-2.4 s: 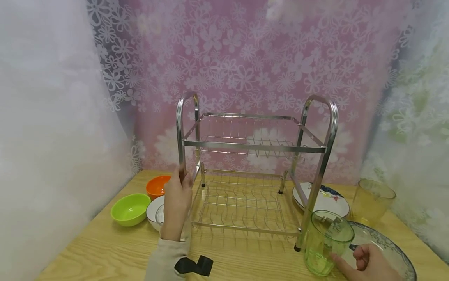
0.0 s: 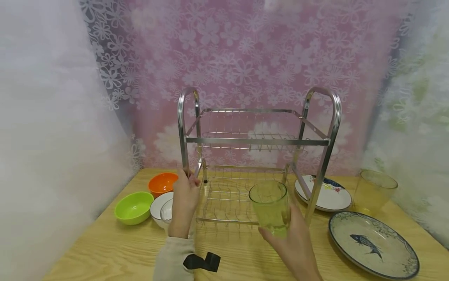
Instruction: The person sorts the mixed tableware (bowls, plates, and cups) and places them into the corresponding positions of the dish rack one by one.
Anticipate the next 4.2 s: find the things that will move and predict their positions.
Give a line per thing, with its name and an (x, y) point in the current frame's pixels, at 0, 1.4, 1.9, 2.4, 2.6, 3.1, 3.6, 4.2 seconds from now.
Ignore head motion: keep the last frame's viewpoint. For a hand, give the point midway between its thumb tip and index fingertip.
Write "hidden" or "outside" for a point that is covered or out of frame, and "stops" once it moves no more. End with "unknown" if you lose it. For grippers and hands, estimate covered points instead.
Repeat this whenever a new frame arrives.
green translucent cup: (271, 208) (262, 193) (256, 186) (254, 185) (254, 184) (255, 182) (250, 180) (250, 175)
right hand: (274, 211) (267, 190) (261, 184) (258, 184) (260, 184) (262, 182) (258, 182) (260, 177)

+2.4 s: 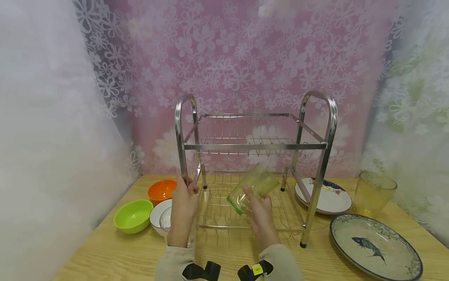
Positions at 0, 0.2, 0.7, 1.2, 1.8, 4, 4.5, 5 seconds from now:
green translucent cup: (253, 190) (253, 189) (254, 187) (250, 185) (249, 179) hidden hidden (263, 172)

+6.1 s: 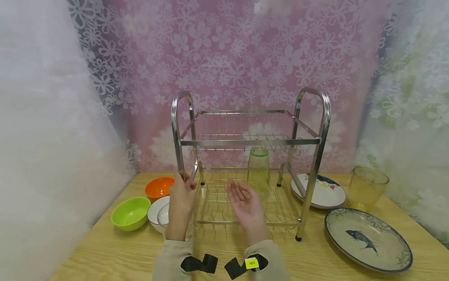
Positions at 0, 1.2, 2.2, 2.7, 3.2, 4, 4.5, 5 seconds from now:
right hand: (244, 182) (257, 154) (261, 154) (263, 153) (265, 155) (267, 162) (354, 156) (391, 176)

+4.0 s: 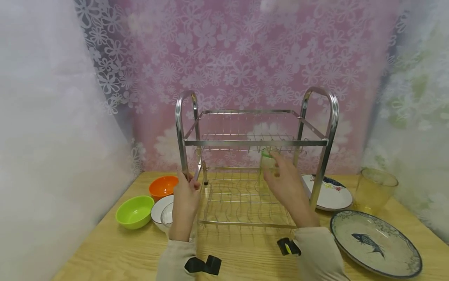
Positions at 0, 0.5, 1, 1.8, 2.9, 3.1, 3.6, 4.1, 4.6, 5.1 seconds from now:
yellow translucent cup: (374, 192) (374, 192) (374, 192) (378, 194) (357, 190) (356, 190) (352, 182) (370, 168) (385, 184) (348, 196)
right hand: (272, 163) (363, 158) (401, 179) (381, 191) (363, 174) (360, 181) (351, 189) (382, 175) (398, 162) (352, 175)

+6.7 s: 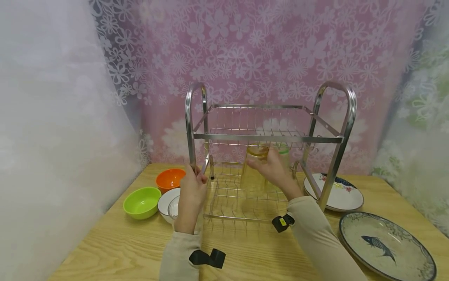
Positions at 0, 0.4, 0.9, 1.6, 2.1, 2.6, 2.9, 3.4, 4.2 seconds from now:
right hand: (258, 154) (257, 154) (255, 151) (253, 149) (252, 153) (254, 152) (252, 150) (256, 155) (279, 170)

